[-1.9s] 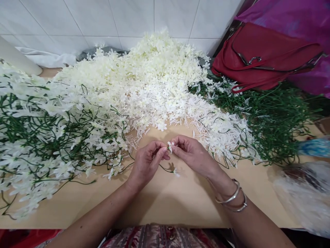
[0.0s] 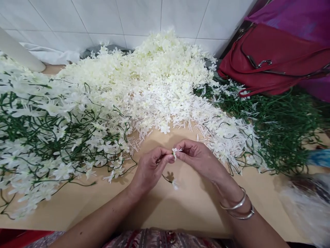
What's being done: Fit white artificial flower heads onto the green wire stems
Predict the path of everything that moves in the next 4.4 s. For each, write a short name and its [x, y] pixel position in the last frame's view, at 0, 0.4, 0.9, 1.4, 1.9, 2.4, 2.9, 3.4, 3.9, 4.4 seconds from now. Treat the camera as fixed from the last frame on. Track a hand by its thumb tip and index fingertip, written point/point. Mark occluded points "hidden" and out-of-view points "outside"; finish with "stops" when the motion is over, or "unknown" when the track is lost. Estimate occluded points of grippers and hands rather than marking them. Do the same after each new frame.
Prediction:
green wire stem with white flower: [166, 178] [169, 173] [153, 180] [130, 190] [96, 204] stops
white flower head: hidden hidden hidden hidden hidden [163, 132] [169, 135] [173, 135] [176, 136] [195, 128]
left hand: [171, 156]/[172, 157] [173, 154]/[172, 155] [116, 139]/[92, 112] [144, 130]/[152, 125] [145, 130]/[147, 132] [169, 132]/[160, 128] [172, 137]/[168, 134] [172, 139]/[174, 133] [175, 143]/[178, 137] [164, 130]/[170, 125]
right hand: [172, 153]/[175, 154] [177, 152]/[177, 147] [188, 143]/[187, 139] [172, 144]/[170, 146] [163, 135]/[159, 138] [182, 132]/[184, 127] [174, 139]/[175, 141] [177, 137]/[175, 139] [176, 136]/[178, 139] [199, 127]/[199, 126]

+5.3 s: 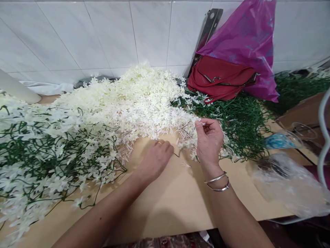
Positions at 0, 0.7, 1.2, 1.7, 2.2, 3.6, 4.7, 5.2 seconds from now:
white flower head: [199, 122] [168, 140] [160, 145] [159, 144] [158, 144] [155, 151] [153, 154] [152, 154]
green wire stem: [176, 154] [153, 142] [149, 150] [146, 154] [149, 161] [150, 156] [148, 158] [148, 158]
left hand: [172, 152]/[172, 154] [151, 146]/[149, 144] [149, 153]/[143, 140] [146, 149]/[149, 145] [149, 156]/[154, 145] [149, 154]/[156, 158] [151, 156]/[150, 165] [150, 156]/[150, 165]
right hand: [197, 121]/[200, 121] [166, 140]/[169, 139] [158, 145]/[161, 143] [158, 144]/[160, 142] [158, 145]/[159, 142] [153, 151]/[154, 150] [151, 152]/[154, 153] [150, 152]/[153, 153]

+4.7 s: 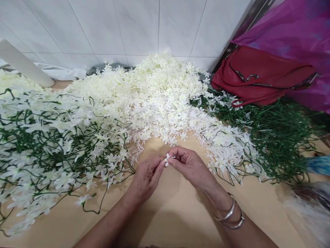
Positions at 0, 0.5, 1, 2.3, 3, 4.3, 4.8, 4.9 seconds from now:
white flower head: [167, 160] [166, 160] [163, 156] [176, 165] stops
green wire stem: [161, 163] [160, 163] [154, 177] [163, 190] stops
white flower head: hidden hidden hidden [160, 156] [168, 146] [180, 148] [179, 145] [181, 144]
left hand: [164, 162]/[163, 172] [164, 161]/[162, 171] [158, 157]/[161, 166] [159, 156]/[158, 155] [169, 143]/[167, 144] [175, 149]/[180, 144] [174, 152]/[176, 146] [168, 157]/[171, 151]
right hand: [166, 159]/[168, 159] [165, 159]/[167, 158] [179, 147]/[182, 147] [183, 140]/[179, 145] [184, 145]/[181, 142] [178, 150]/[185, 142] [180, 147]/[181, 144] [183, 146]/[184, 144]

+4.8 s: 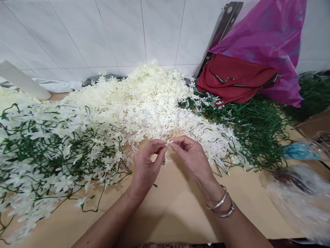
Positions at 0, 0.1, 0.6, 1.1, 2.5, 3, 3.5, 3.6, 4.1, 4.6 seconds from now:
white flower head: [167, 160] [167, 160] [167, 160] [190, 171] [167, 180] [169, 180] [168, 180] [167, 178] [168, 178] hidden
green wire stem: [155, 184] [155, 184] [156, 165] [162, 162] [156, 174] [157, 175] [156, 175] [155, 175] [157, 174] hidden
white flower head: [168, 143] [170, 142] [177, 140] [180, 140] [162, 153] [159, 157] [160, 154] [159, 153] [160, 155] hidden
left hand: [164, 149]/[165, 143] [159, 154]/[161, 148] [155, 182]/[157, 185] [160, 165]/[163, 162] [158, 156]/[158, 159] [158, 157]/[159, 159] [157, 156]/[158, 157] [156, 155]/[157, 157] [158, 157]/[159, 158] unknown
right hand: [169, 144]/[170, 142] [170, 143]/[172, 142] [176, 139]/[178, 140] [178, 139]/[180, 138] [160, 155]/[163, 155] [156, 155]/[161, 158] [159, 152]/[160, 149] [161, 151]/[160, 147] [158, 154]/[160, 154] [162, 151]/[162, 151]

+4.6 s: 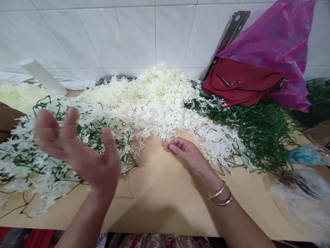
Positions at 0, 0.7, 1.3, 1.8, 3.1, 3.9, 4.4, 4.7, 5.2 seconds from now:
bent green wire stem: hidden hidden hidden hidden [163, 141] [155, 151] [169, 150] stops
white flower head: hidden hidden hidden hidden hidden hidden hidden [150, 136] [157, 141]
right hand: [168, 146]/[168, 146] [185, 133]/[185, 133] [192, 166]/[204, 146] [167, 144]/[169, 128] [170, 140]/[167, 143] [182, 134]/[181, 133] [184, 133]/[185, 133] [182, 134]/[183, 135] [174, 138]/[175, 138]

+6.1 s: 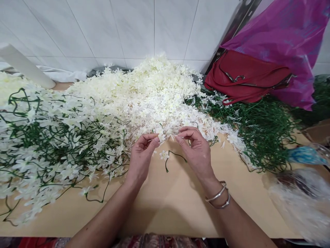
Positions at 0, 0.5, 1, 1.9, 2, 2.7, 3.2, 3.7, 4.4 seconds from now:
white flower head: [161, 138] [167, 139] [167, 141] [171, 145] [170, 145] [193, 131] [187, 132] [174, 143] [169, 148]
green wire stem: [161, 127] [161, 127] [161, 127] [161, 127] [161, 127] [161, 127] [159, 137] [158, 154] [162, 159]
left hand: [159, 138]/[157, 138] [167, 141]/[164, 140] [164, 146]/[165, 143] [166, 150]/[169, 148] [165, 149]/[166, 147] [153, 136]/[153, 130] [155, 130]/[155, 130] [163, 145]/[162, 142] [165, 150]/[168, 148]
right hand: [177, 136]/[178, 137] [171, 140]/[169, 142] [168, 143]/[169, 145] [168, 144]/[169, 140] [168, 144]/[169, 145] [190, 129]/[197, 131] [186, 131]/[192, 133] [174, 141]/[174, 141] [168, 147]/[170, 149]

